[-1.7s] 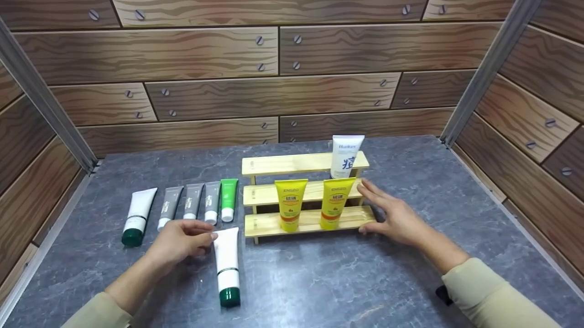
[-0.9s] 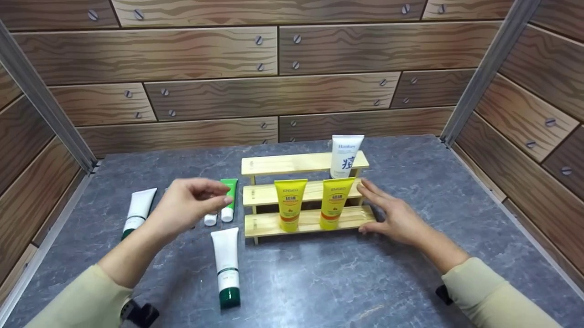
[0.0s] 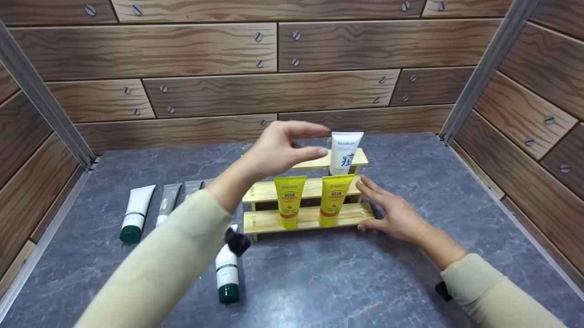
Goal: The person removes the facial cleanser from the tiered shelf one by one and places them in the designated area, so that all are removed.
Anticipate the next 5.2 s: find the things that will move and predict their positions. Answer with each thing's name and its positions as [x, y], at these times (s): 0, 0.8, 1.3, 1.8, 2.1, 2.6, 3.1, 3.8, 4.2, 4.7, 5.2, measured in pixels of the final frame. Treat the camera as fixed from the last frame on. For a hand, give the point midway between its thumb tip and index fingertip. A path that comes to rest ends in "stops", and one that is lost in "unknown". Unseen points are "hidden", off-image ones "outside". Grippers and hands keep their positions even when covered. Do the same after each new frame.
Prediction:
white cleanser tube with blue band: [343, 158] [343, 158] [342, 158] [340, 157] [338, 158] [319, 160] [289, 162] [248, 165] [225, 178] [200, 197] [191, 222]
left hand: [335, 148] [360, 151] [356, 154] [351, 153] [349, 151] [331, 151] [300, 152] [254, 155] [230, 165] [204, 177] [198, 194]

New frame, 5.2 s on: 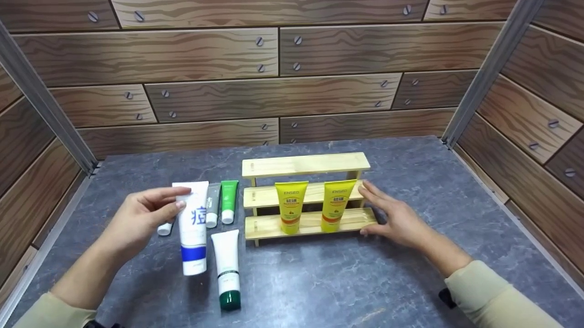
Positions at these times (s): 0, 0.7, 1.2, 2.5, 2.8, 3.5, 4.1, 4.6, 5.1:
white cleanser tube with blue band: [193, 228] [191, 253] [188, 264] [194, 272] [194, 273] [195, 273] [192, 273] [191, 274] [186, 245]
left hand: [199, 200] [200, 223] [198, 233] [206, 244] [207, 244] [208, 244] [202, 246] [198, 246] [194, 237]

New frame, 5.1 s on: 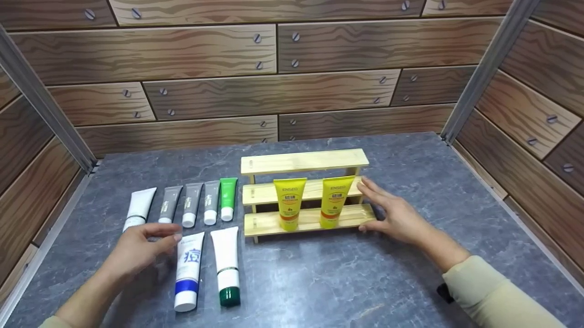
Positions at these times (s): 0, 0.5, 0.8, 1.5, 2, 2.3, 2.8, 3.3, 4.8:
yellow cleanser tube: [289, 204] [289, 204] [289, 204] [289, 204] [289, 203] [290, 204] [288, 205] [262, 195] [195, 189]
left hand: [193, 235] [235, 210] [262, 200] [299, 194] [307, 198] [305, 199] [302, 194] [274, 183] [203, 176]

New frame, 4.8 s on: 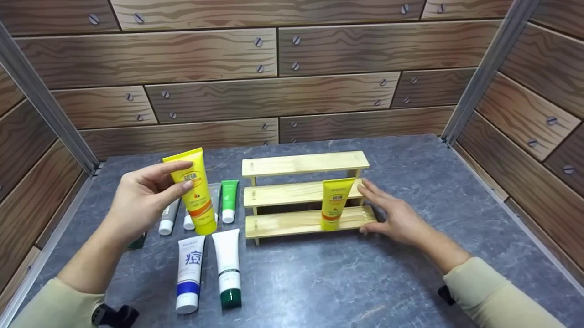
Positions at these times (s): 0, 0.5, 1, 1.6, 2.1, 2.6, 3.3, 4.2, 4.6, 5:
yellow cleanser tube: [196, 191] [183, 197] [170, 206] [159, 226] [152, 248] [149, 263] [151, 274] stops
left hand: [204, 179] [193, 183] [182, 188] [173, 203] [171, 222] [172, 237] [175, 248] stops

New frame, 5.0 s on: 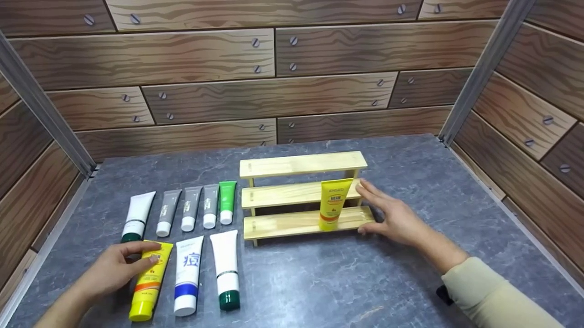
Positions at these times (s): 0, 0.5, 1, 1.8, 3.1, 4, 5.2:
left hand: [175, 254] [171, 255] [170, 255] [162, 251] [307, 208] [342, 208] [346, 202]

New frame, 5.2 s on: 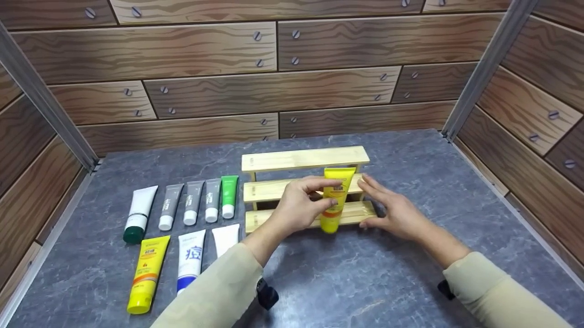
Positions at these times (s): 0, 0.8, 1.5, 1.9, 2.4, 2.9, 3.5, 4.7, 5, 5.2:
yellow cleanser tube: [334, 200] [307, 205] [266, 201] [241, 203] [208, 210] [181, 215] [162, 221] [112, 262] [107, 268] [105, 274]
left hand: [347, 197] [319, 196] [279, 190] [255, 191] [222, 196] [196, 199] [178, 203] [136, 241] [131, 245] [131, 251]

